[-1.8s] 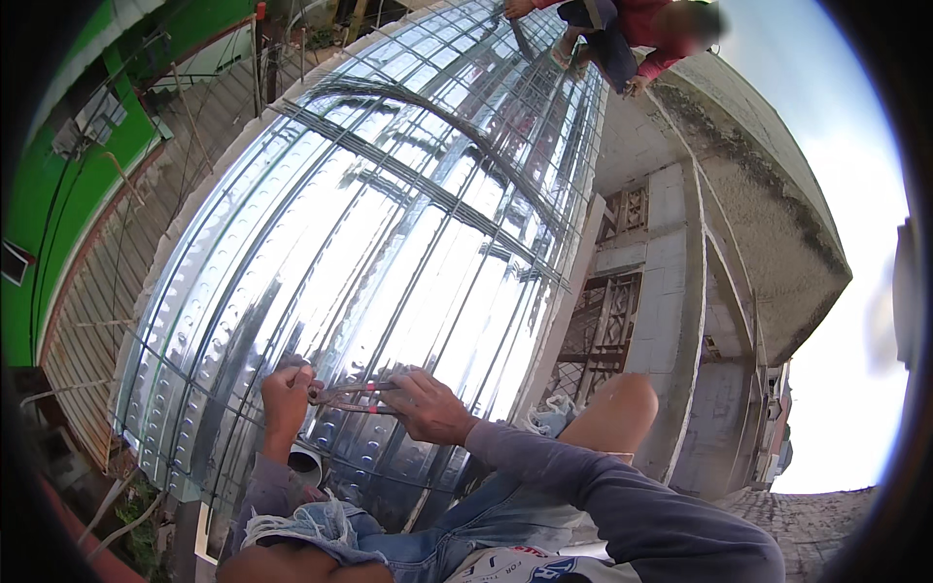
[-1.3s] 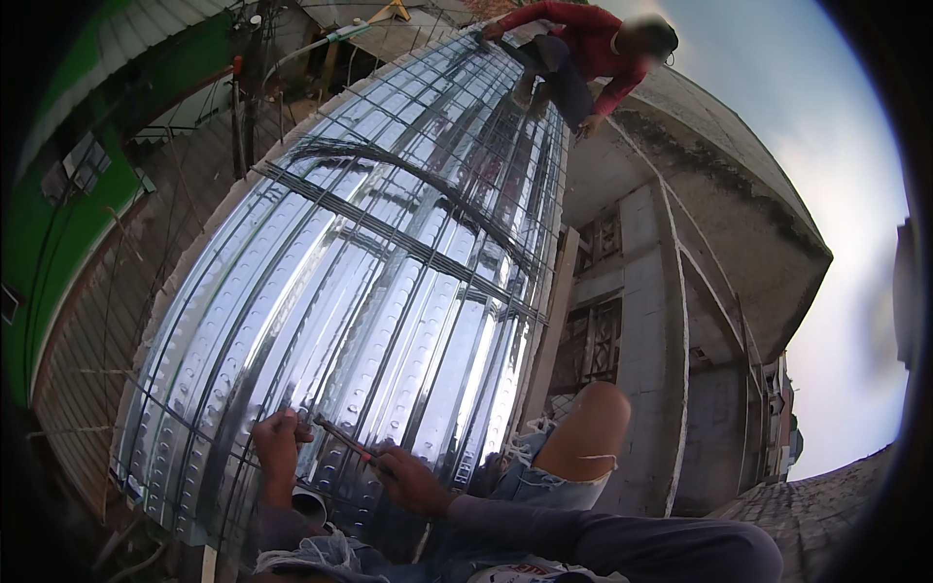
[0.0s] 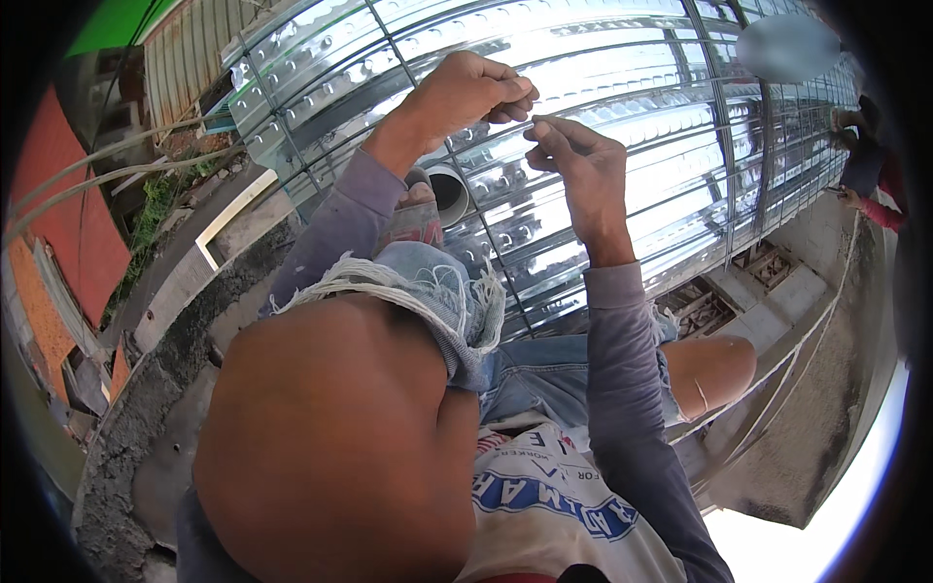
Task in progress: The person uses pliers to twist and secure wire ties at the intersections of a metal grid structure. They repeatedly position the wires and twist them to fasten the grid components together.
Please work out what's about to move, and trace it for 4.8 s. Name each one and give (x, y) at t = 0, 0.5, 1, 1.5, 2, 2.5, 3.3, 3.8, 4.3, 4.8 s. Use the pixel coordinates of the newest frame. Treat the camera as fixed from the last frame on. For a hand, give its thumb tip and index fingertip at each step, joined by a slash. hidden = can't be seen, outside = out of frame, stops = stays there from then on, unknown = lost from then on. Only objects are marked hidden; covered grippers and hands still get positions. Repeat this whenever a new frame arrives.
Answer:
steel pliers with red-trimmed handles: hidden (601, 196) (601, 196) (601, 196) (601, 196) (601, 196) (601, 196) (607, 197) (615, 197) (616, 142)
short tie wire: (531, 120) (457, 153) (455, 150) (449, 157) (445, 157) (454, 151) stops
left hand: (530, 89)/(529, 99) (441, 150)/(435, 152) (442, 148)/(432, 148) (448, 148)/(446, 153) (457, 150)/(444, 159) (445, 147)/(450, 150) (459, 132)/(462, 144) stops
right hand: (543, 128)/(536, 128) (473, 164)/(470, 158) (472, 162)/(475, 159) (459, 163)/(463, 168) (445, 162)/(446, 167) (458, 159)/(464, 157) (467, 151)/(462, 165) (597, 222)/(614, 218) (616, 192)/(614, 195) (649, 110)/(625, 121)

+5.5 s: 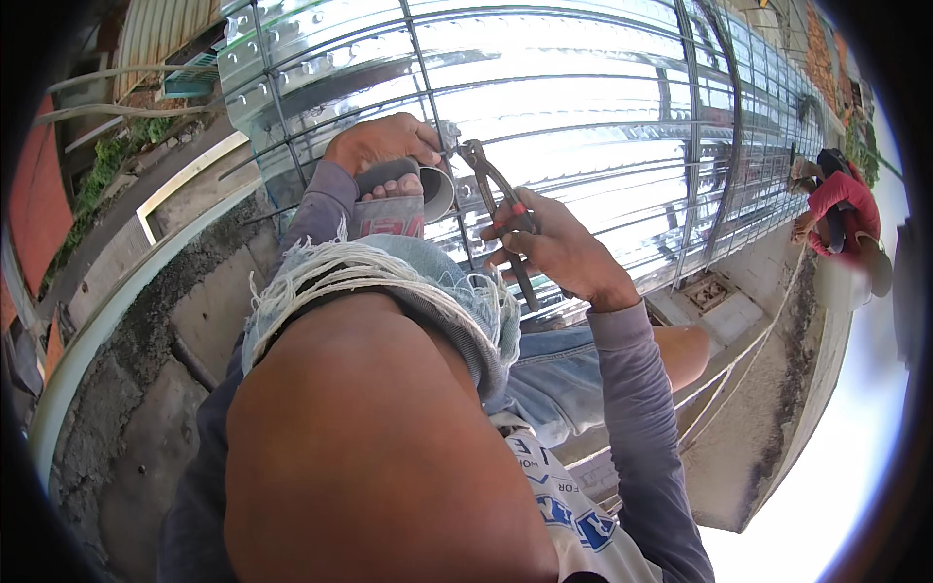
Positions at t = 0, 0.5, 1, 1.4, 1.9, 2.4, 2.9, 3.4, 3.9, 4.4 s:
steel pliers with red-trimmed handles: (506, 216) (500, 202) (498, 173) (476, 203) (481, 202) (472, 206) (481, 212) (482, 204) (533, 227) (628, 192)
left hand: (437, 161)/(447, 159) (437, 162)/(445, 158) (438, 163)/(446, 155) (433, 155)/(442, 155) (441, 143)/(446, 150) (439, 140)/(440, 151) (446, 137)/(447, 148) (449, 132)/(442, 150) (436, 138)/(428, 156) (432, 104)/(407, 119)
right hand: (508, 238)/(501, 225) (521, 217)/(504, 199) (505, 179)/(508, 174) (455, 215)/(465, 223) (480, 237)/(503, 236) (464, 240)/(476, 234) (463, 247)/(466, 251) (474, 231)/(489, 258) (531, 247)/(528, 217) (607, 201)/(638, 192)

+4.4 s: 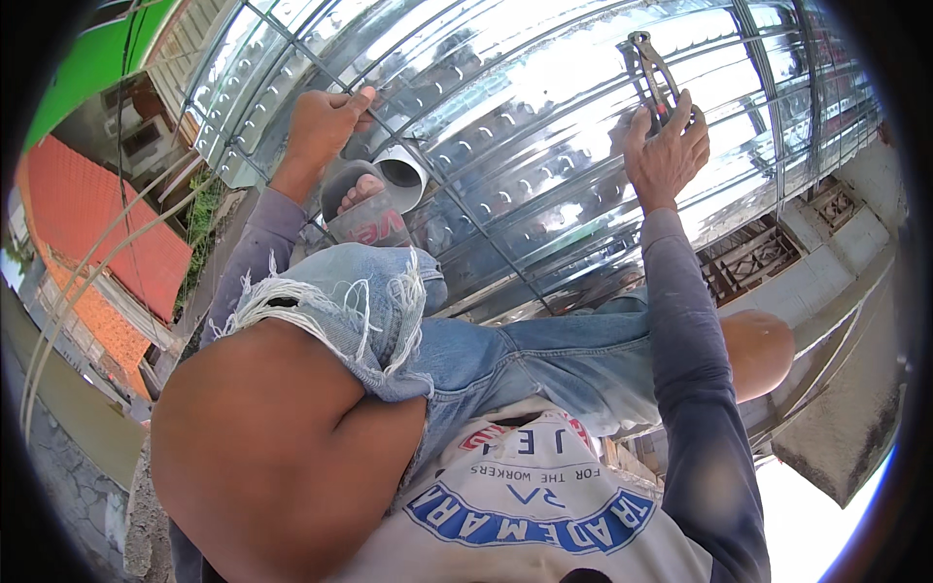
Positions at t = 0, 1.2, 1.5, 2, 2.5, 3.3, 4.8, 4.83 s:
steel pliers with red-trimmed handles: (659, 96) (666, 115) (654, 109) (655, 109) (653, 96) (658, 91) (665, 98) (665, 98)
left hand: (373, 91)/(368, 111) outside (425, 7)/outside (422, 10)/outside (423, 4)/outside outside outside outside
right hand: (646, 113)/(684, 91) (647, 126)/(682, 108) (640, 132)/(671, 107) (643, 129)/(673, 107) (640, 127)/(669, 104) (642, 120)/(671, 111) (808, 109)/(806, 111) (809, 106)/(805, 107)

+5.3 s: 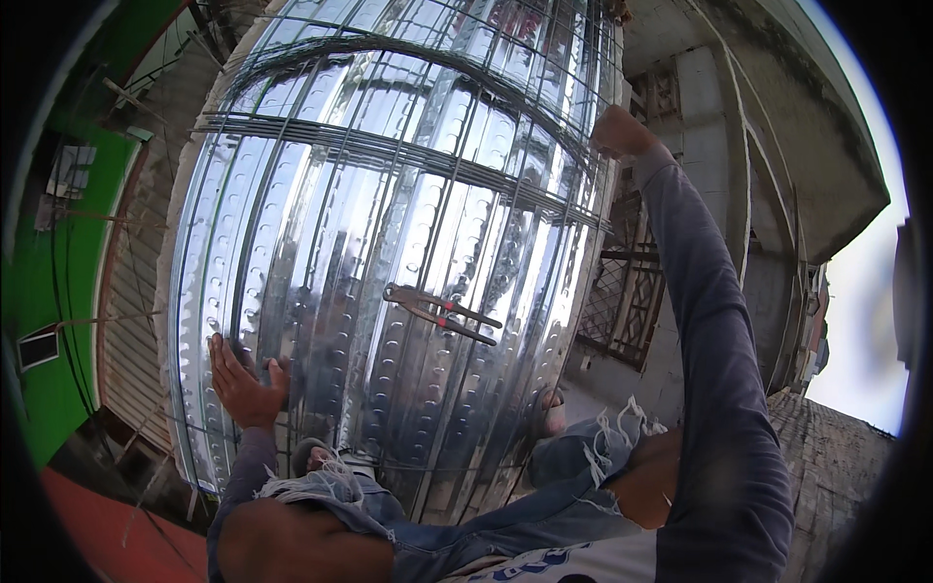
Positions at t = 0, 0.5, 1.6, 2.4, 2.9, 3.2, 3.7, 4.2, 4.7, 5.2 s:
long thin tie wire: (595, 144) (594, 139) (740, 219) (467, 126) (500, 120) (596, 231) (558, 248) (525, 285) (207, 290) (235, 320)
left hand: (263, 365)/(220, 338) (270, 359)/(227, 334) (286, 308)/(272, 277) outside outside (585, 175)/(597, 177) (565, 117)/(582, 122) (334, 18)/(351, 13) (206, 293)/(200, 295) (237, 325)/(245, 339)
right hand: (596, 150)/(598, 151) (595, 128)/(600, 138) (766, 199)/(757, 197) (646, 308)/(646, 303) (711, 267)/(717, 252) (654, 234)/(642, 226) (546, 309)/(521, 251) (534, 327)/(514, 332) (428, 358)/(435, 296) (422, 364)/(428, 296)

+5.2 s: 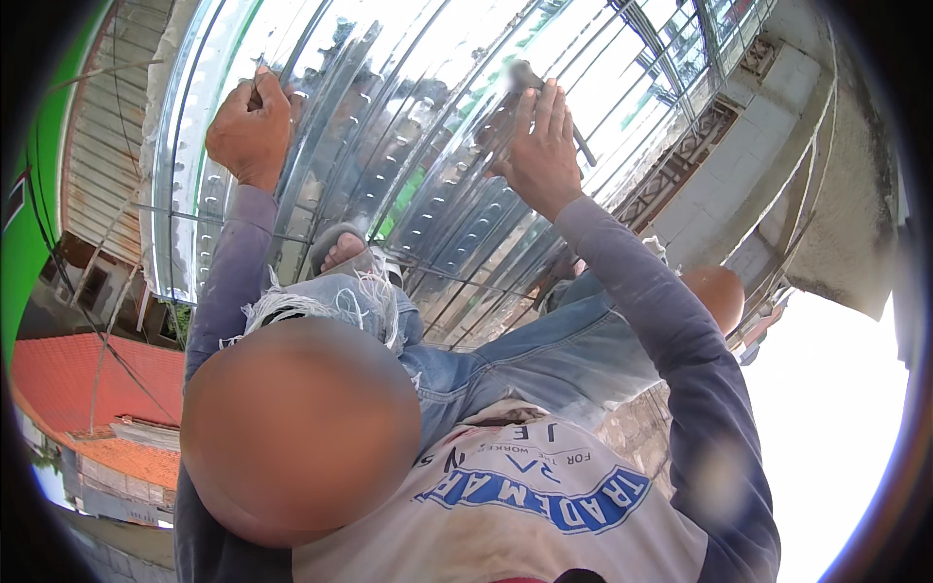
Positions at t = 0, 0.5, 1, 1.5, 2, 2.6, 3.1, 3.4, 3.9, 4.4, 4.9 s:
steel pliers with red-trimmed handles: (551, 111) (557, 119) (556, 112) (553, 115) (554, 105) (548, 110) (544, 111) (515, 121) (394, 221) (311, 285) (293, 268)
long thin tie wire: (262, 69) (262, 66) (261, 65) (260, 64) (264, 56) (277, 69) (273, 61) (274, 61) (152, 173) (115, 233) (222, 166)
left hand: (265, 74)/(269, 96) (272, 68)/(279, 90) (269, 66)/(277, 85) (267, 67)/(275, 88) (269, 64)/(275, 89) (275, 69)/(269, 89) (275, 65)/(270, 90) (274, 64)/(273, 85) (147, 183)/(167, 171) (111, 247)/(139, 227) (218, 167)/(238, 176)
right hand: (491, 162)/(533, 93) (502, 162)/(537, 98) (507, 153)/(534, 89) (503, 158)/(536, 93) (505, 150)/(540, 85) (500, 156)/(534, 84) (528, 101)/(542, 77) (497, 72)/(484, 80) (370, 230)/(362, 221) (301, 315)/(292, 299) outside

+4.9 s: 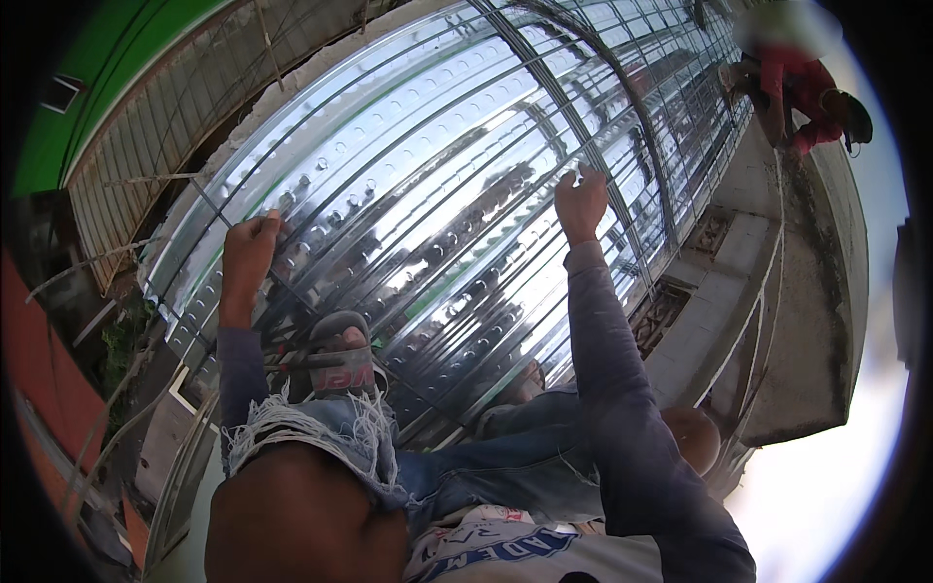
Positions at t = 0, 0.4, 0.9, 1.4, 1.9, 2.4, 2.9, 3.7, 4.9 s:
long thin tie wire: (276, 214) (258, 222) (204, 243) (257, 231) (453, 140) (440, 160) (384, 205) (352, 228) (359, 237)
steel rebar rod: hidden (587, 161) (556, 176) (551, 190) (510, 213) (483, 256) (453, 285) (422, 289) (417, 280)
left hand: (275, 211)/(281, 233) (259, 218)/(269, 233) (204, 242)/(214, 250) (259, 229)/(270, 244) (452, 142)/(448, 135) (439, 160)/(428, 150) (383, 203)/(375, 189) (354, 229)/(347, 224) (354, 239)/(358, 227)
right hand: (571, 174)/(581, 164) (565, 169)/(577, 160) (553, 180)/(556, 169) (545, 194)/(544, 184) (510, 226)/(509, 213) (483, 265)/(479, 254) (455, 302)/(451, 280) (488, 278)/(538, 247) (489, 292)/(549, 270)

